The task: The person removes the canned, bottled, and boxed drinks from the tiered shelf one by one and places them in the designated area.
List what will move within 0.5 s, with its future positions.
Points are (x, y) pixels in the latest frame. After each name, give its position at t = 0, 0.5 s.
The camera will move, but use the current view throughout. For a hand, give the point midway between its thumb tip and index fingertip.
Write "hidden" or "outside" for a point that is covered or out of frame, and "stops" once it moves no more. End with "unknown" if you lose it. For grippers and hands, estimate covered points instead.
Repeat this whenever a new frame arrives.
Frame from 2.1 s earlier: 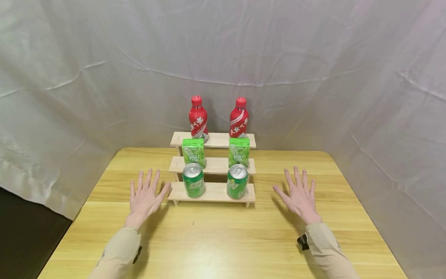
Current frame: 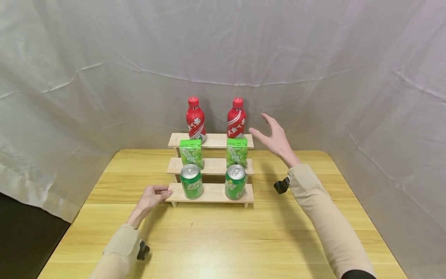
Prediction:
right hand: (258, 122) (243, 110)

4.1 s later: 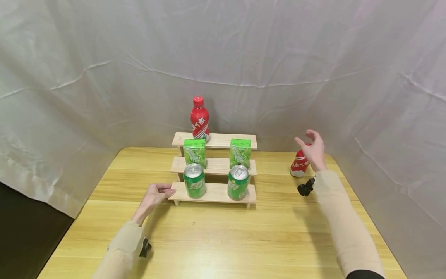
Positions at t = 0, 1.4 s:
right hand: (303, 134) (228, 103)

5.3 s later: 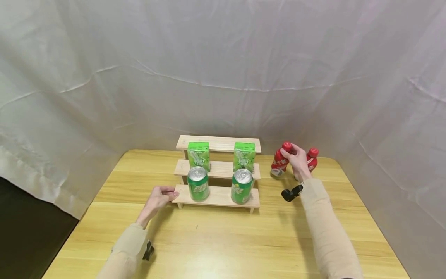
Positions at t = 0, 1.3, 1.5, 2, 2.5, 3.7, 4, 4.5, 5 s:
green juice box: (244, 156) (244, 156) (244, 156) (244, 156) (244, 156) (285, 157) (299, 163) (306, 173) (309, 180)

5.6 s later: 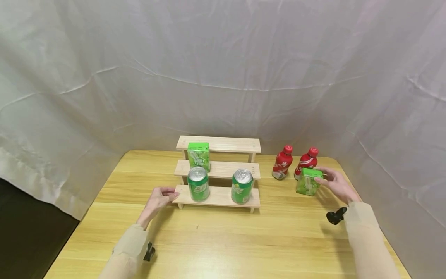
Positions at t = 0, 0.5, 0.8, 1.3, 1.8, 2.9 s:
right hand: (315, 174) (318, 159) (307, 149) (268, 141) (229, 144) (201, 148)

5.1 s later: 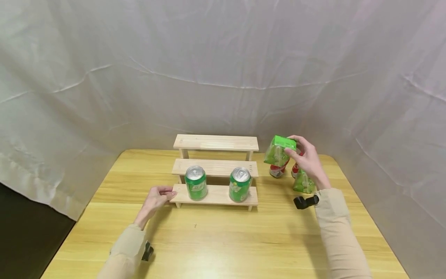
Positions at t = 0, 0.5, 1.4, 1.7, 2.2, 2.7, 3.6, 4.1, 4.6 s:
green soda can: (240, 184) (240, 184) (240, 184) (240, 184) (240, 184) (240, 184) (240, 184) (244, 185) (269, 183)

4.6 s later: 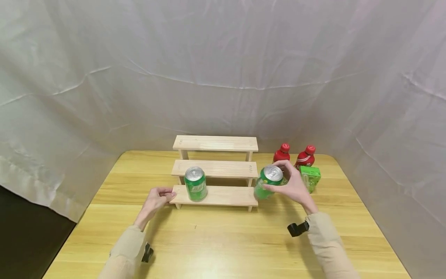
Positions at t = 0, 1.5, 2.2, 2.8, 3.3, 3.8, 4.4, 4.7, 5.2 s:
green soda can: (268, 183) (311, 192) stops
right hand: (271, 176) (315, 185) (313, 176) (279, 167) (234, 175) (209, 178) (193, 177) (193, 177) (202, 176)

